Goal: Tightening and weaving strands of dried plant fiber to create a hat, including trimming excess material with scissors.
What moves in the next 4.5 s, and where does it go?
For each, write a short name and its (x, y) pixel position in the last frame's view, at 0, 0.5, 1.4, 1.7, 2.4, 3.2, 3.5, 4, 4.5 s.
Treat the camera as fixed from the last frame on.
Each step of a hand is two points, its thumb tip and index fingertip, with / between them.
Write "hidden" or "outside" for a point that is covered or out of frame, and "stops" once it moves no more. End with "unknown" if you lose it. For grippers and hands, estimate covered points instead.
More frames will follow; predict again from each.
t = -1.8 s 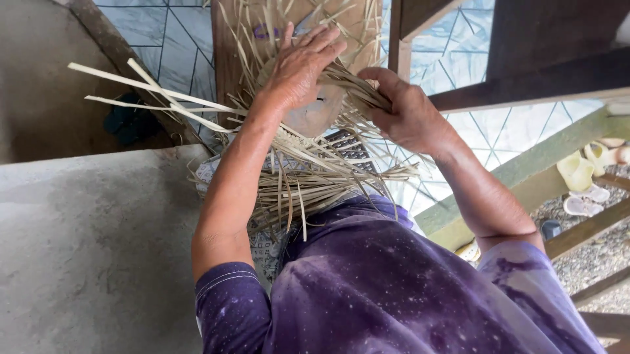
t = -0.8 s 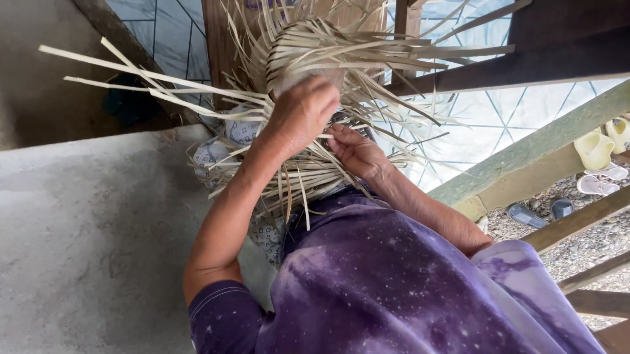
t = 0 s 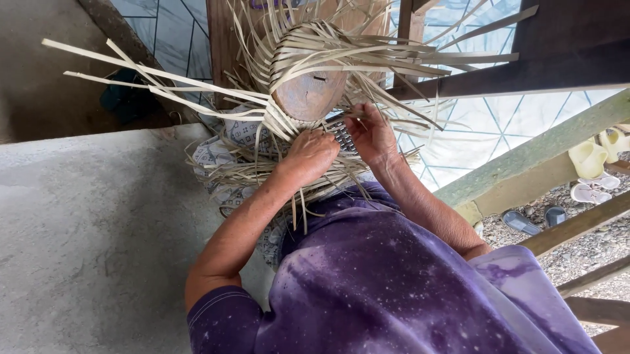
left hand: (322, 150)/(328, 157) (326, 148)/(328, 158) (331, 146)/(334, 153) (305, 62)/(323, 13) (341, 18)/(341, 16) (336, 17)/(340, 7) (335, 5)/outside (302, 88)/(287, 80) (351, 129)/(345, 59)
right hand: (370, 104)/(365, 103) (368, 104)/(363, 98) (365, 96)/(364, 92) (355, 98)/(359, 90) (347, 92)/(357, 79) (352, 64)/(348, 61) (362, 73)/(358, 89) (400, 67)/(374, 80) (381, 68)/(362, 75)

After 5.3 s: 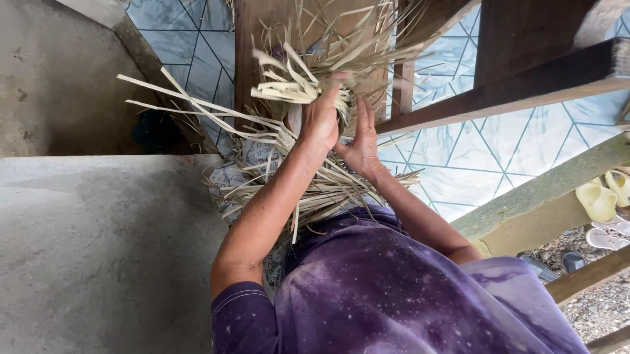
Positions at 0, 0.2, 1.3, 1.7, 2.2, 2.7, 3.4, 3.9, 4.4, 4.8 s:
left hand: (334, 73)/(340, 71) (356, 83)/(368, 83) (334, 57)/(336, 48) (334, 57)/(333, 49) (338, 64)/(331, 47) (341, 88)/(335, 80) (324, 87)/(329, 64) (335, 35)/(352, 14) (344, 74)/(352, 72) (344, 71)/(345, 66)
right hand: (329, 135)/(358, 94) (340, 96)/(356, 75) (370, 86)/(360, 97) (353, 87)/(357, 80) (362, 101)/(357, 97) (371, 101)/(370, 97) (365, 95)/(363, 95) stops

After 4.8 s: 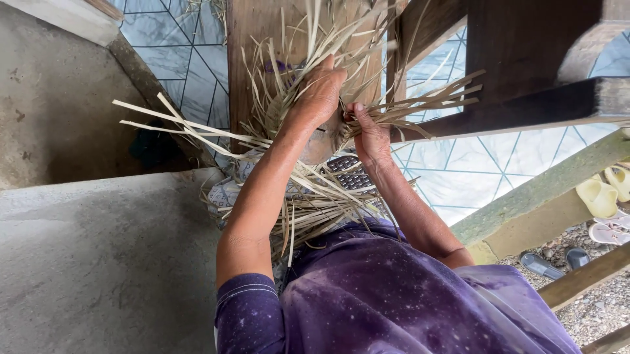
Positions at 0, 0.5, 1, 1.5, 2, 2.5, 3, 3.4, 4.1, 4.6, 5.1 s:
woven fiber hat on a wooden form: (313, 123) (317, 122) (315, 125) (306, 129) (298, 129) (294, 126) (295, 131) (314, 124) (290, 121) (294, 123) (303, 118)
left hand: (335, 83)/(336, 78) (359, 103)/(351, 110) (367, 116)/(365, 118) (342, 113)/(342, 117) (350, 120)/(338, 93) (322, 106)/(330, 94) (324, 118)/(336, 104) (247, 123)/(258, 77) (286, 70)/(292, 72) (298, 71)/(299, 67) (274, 74)/(274, 80)
right hand: (359, 107)/(354, 105) (359, 106)/(360, 102) (350, 120)/(350, 120) (372, 111)/(361, 117) (330, 115)/(317, 117) (420, 161)/(396, 102) (325, 140)/(336, 110) (349, 112)/(341, 109) (348, 106)/(339, 111) (355, 102)/(344, 106) (355, 96)/(339, 113)

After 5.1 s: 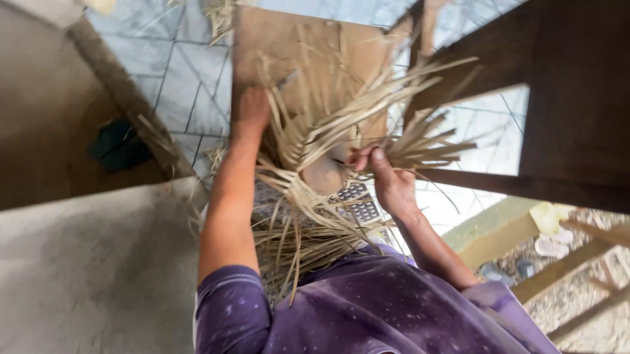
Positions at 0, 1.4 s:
woven fiber hat on a wooden form: (317, 160) (314, 186)
purple-handled scissors: (274, 88) (305, 314)
left hand: (265, 94)/(263, 99) (290, 261)/(287, 228)
right hand: (374, 146)/(355, 159) (343, 176)/(331, 185)

